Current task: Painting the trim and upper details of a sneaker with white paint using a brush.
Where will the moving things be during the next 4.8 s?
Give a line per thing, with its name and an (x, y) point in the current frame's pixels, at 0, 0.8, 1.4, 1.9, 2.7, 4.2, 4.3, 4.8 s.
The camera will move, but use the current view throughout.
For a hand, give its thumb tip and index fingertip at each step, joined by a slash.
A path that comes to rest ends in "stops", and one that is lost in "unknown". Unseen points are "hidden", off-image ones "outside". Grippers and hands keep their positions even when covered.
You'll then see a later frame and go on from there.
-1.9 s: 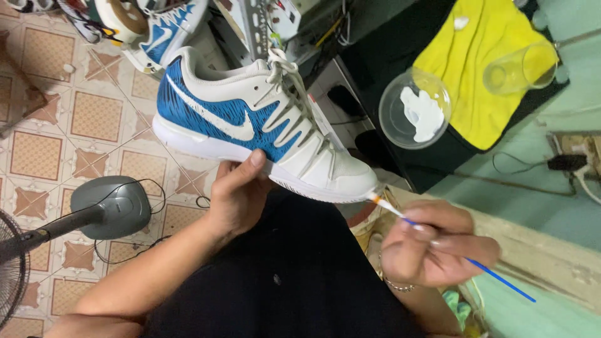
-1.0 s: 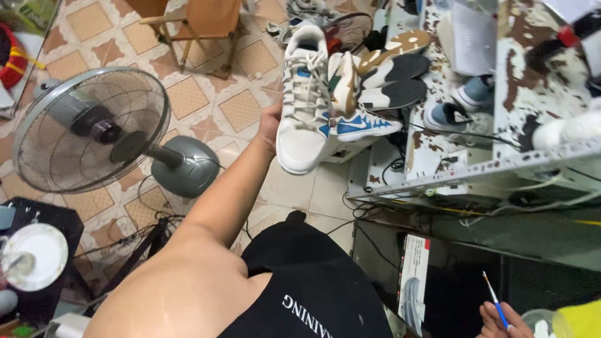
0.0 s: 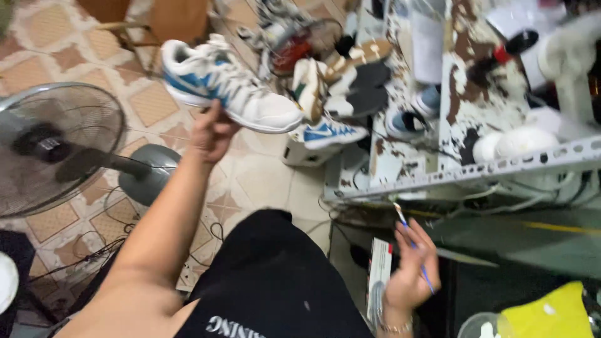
white and blue sneaker: (230, 89) outside (322, 63) (341, 92) (370, 95) stops
white and blue sneaker: (333, 133) (352, 132) (350, 166) (342, 196) (348, 199) (474, 248) (429, 221) (454, 252)
blue-handled paintbrush: (414, 247) hidden hidden hidden hidden outside outside outside
left hand: (215, 102)/(225, 99) (222, 78)/(244, 78) (263, 111)/(271, 116) (307, 132)/(311, 132) (330, 130)/(298, 134) (432, 257)/(487, 201) (423, 222)/(430, 196) (469, 212)/(461, 243)
right hand: (426, 247)/(415, 229) (330, 132)/(359, 152) (335, 181)/(342, 182) (321, 217)/(333, 217) (326, 217)/(337, 218) outside outside outside

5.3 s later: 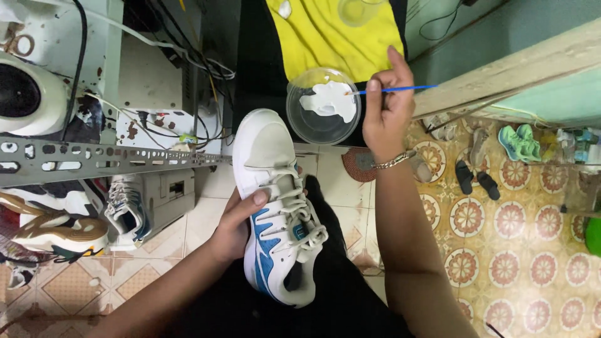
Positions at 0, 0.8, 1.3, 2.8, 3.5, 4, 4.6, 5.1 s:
white and blue sneaker: (274, 208) (334, 197) (349, 208) (351, 210) stops
blue-handled paintbrush: (393, 89) (449, 115) (464, 174) (458, 221) (452, 229) (455, 228) (459, 231) (465, 228)
left hand: (264, 195)/(287, 168) (344, 195)/(320, 146) (376, 209)/(327, 137) (381, 225)/(322, 148) stops
right hand: (373, 82)/(396, 52) (449, 107)/(461, 99) (453, 159)/(476, 152) (406, 198)/(444, 199) (401, 213)/(436, 208) (406, 212)/(442, 209) (409, 214)/(443, 211) (410, 205)/(445, 206)

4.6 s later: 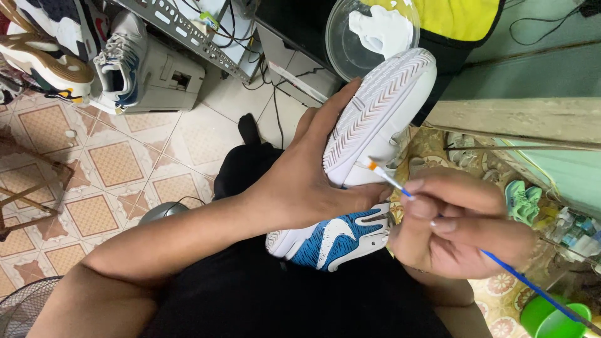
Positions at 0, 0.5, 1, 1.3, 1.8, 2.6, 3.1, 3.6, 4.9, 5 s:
blue-handled paintbrush: (477, 247) (485, 248) (483, 246) (483, 247) (478, 243) (474, 248) (476, 248) (486, 244) (505, 242) (501, 242)
right hand: (422, 202)/(467, 217) (429, 192)/(473, 213) (418, 196)/(468, 208) (413, 192)/(460, 207) (417, 190)/(462, 207) (431, 193)/(474, 210) (442, 195)/(486, 217) (443, 192)/(482, 217) (478, 186)/(510, 213) (468, 189)/(505, 214)

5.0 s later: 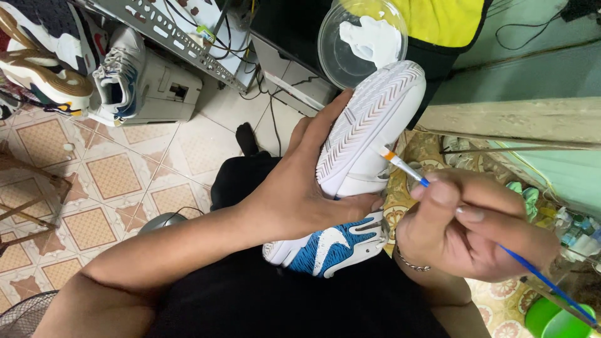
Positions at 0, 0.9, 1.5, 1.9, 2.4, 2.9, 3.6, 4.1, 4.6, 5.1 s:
white and blue sneaker: (347, 177) (347, 178) (345, 179) (345, 179) (342, 181) (340, 179) (299, 155) (292, 159) (298, 162) (298, 157)
blue-handled paintbrush: (485, 234) (490, 230) (490, 235) (479, 234) (480, 234) (478, 217) (455, 79) (439, 69) (479, 108) (479, 165)
left hand: (373, 210)/(343, 90) (375, 210)/(343, 90) (374, 210)/(343, 91) (372, 209)/(343, 91) (371, 209)/(341, 90) (370, 205)/(338, 88) (315, 166)/(302, 100) (304, 169)/(288, 99) (316, 177)/(292, 94) (301, 175)/(298, 90)
right hand: (451, 184)/(489, 207) (445, 176)/(482, 201) (457, 175)/(491, 203) (427, 171)/(463, 202) (435, 170)/(473, 202) (429, 167)/(470, 192) (432, 59)/(449, 67) (412, 52)/(428, 59) (458, 85)/(475, 95) (472, 144)/(494, 158)

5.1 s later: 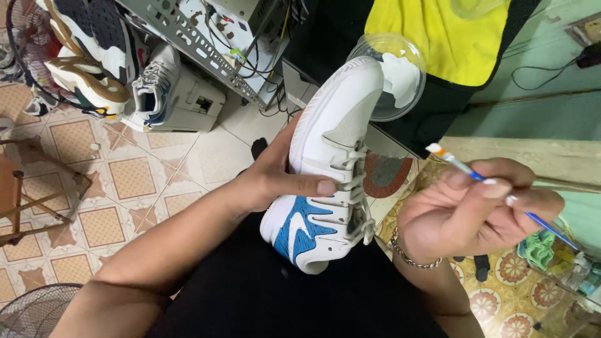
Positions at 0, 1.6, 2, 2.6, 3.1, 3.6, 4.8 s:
white and blue sneaker: (326, 169) (364, 266) (370, 264) (321, 170) (319, 166) (311, 166) (327, 164)
blue-handled paintbrush: (503, 195) hidden hidden (487, 193) (460, 200) (477, 204) (429, 218)
left hand: (330, 187)/(331, 107) (354, 315)/(370, 265) (353, 281)/(373, 229) (322, 199)/(332, 112) (317, 189)/(326, 101) (312, 165)/(324, 102) (336, 194)/(319, 99)

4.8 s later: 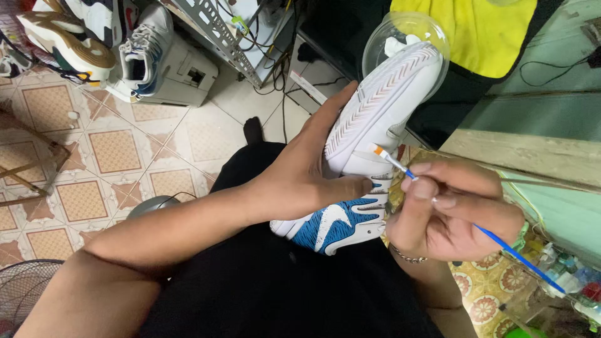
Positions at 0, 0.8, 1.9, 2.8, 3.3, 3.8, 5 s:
blue-handled paintbrush: (469, 221) (475, 236) (459, 233) (454, 241) (451, 241) (454, 244) (512, 228)
right hand: (420, 176)/(462, 189) (425, 184)/(461, 205) (420, 179)/(464, 210) (407, 194)/(444, 213) (410, 192)/(447, 211) (411, 193)/(445, 212) (498, 186)/(515, 202)

